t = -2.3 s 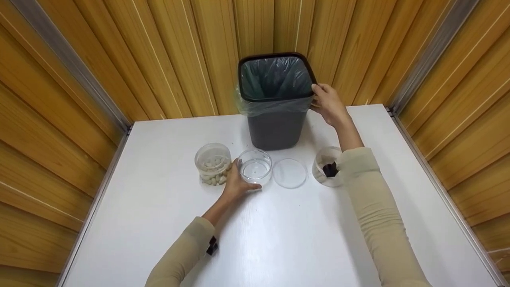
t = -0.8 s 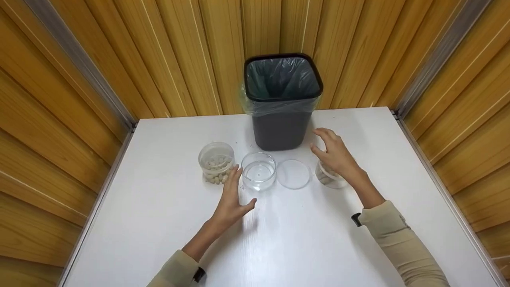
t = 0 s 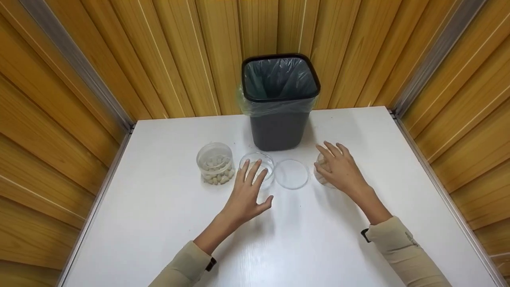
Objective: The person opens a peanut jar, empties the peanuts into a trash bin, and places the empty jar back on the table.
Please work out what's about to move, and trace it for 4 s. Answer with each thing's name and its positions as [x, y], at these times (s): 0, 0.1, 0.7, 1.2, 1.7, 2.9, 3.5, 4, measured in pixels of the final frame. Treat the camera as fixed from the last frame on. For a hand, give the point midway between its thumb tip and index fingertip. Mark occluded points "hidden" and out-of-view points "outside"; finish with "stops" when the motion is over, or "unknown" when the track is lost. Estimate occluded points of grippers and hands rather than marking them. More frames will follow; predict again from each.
clear plastic peanut jar: [324, 174] [324, 174] [324, 174] [324, 174] [324, 174] [337, 168] stops
clear round plastic lid: [320, 163] [320, 163] [320, 163] [320, 163] [320, 163] [340, 160] stops
left hand: [273, 186] [277, 187] [299, 192] [314, 189] [323, 175] [329, 168] [332, 172] [333, 172]
right hand: [321, 157] [325, 157] [340, 159] [352, 158] [364, 159] [367, 164] [363, 162] [360, 162]

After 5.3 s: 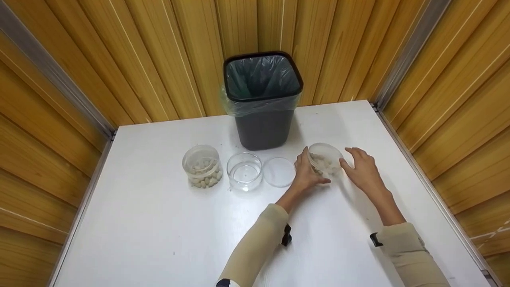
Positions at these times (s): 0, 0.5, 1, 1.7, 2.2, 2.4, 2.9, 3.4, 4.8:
clear plastic peanut jar: [324, 164] [322, 164] [312, 157] [286, 155] [269, 159] [263, 158] [253, 160] stops
clear round plastic lid: [326, 158] [324, 159] [314, 151] [289, 149] [271, 155] [265, 155] [258, 157] [255, 158] [260, 158]
left hand: [323, 166] [324, 166] [314, 160] [288, 158] [271, 164] [264, 164] [256, 165] [251, 165] [255, 166]

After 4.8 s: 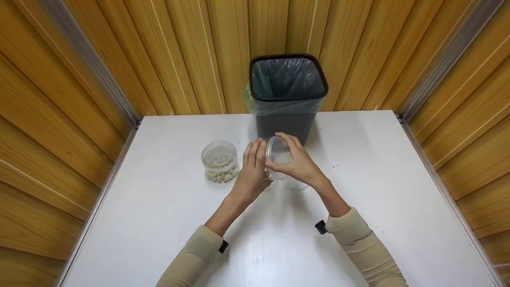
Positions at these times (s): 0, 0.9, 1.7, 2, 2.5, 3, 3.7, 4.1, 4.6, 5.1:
clear round plastic lid: [278, 158] [283, 157] [287, 152] [286, 148] [281, 148] [277, 153] [282, 154] [281, 155] [284, 157] [286, 156]
left hand: [272, 165] [273, 158] [282, 155] [278, 154] stops
right hand: [275, 151] [279, 156] [282, 156] [281, 146] [282, 143] [275, 156] [280, 146] [279, 154] [283, 148] [281, 153]

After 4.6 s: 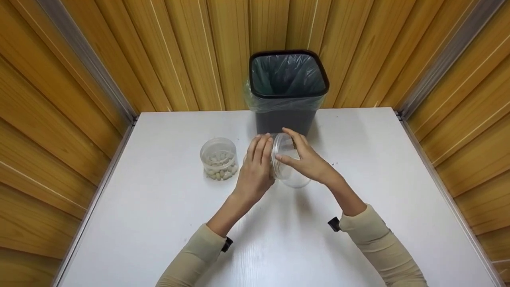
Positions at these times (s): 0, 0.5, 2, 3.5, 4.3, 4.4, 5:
clear round plastic lid: [284, 155] [288, 155] [289, 152] [292, 162] [336, 150] [344, 150] [363, 160]
left hand: [276, 156] [278, 153] [277, 152] [282, 165] [272, 166] stops
right hand: [284, 146] [281, 151] [287, 143] [287, 165] [336, 152] [346, 151] [369, 157]

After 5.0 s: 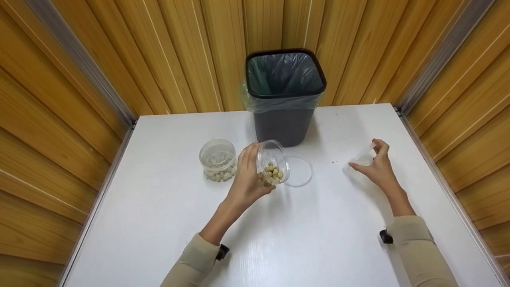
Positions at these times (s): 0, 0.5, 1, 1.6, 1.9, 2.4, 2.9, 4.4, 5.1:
clear plastic peanut jar: [269, 164] [271, 167] [272, 169] [270, 171] [269, 171] [271, 170] [263, 168] [264, 172] [266, 174]
clear round plastic lid: [362, 158] [358, 163] [360, 167] [361, 170] stops
right hand: [368, 154] [372, 162] [370, 169] [372, 174] [373, 169] [355, 96] [329, 82] [325, 86] [325, 87]

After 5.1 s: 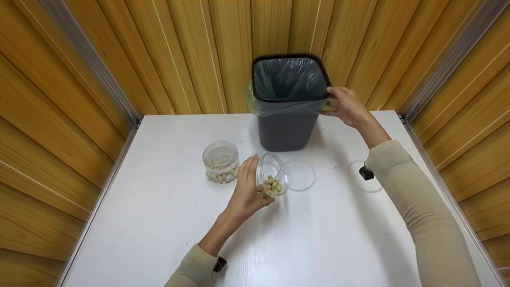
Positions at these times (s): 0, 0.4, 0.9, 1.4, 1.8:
clear plastic peanut jar: [269, 178] [269, 178] [269, 179] [253, 143] [242, 95]
left hand: [270, 182] [269, 182] [270, 183] [254, 148] [243, 100]

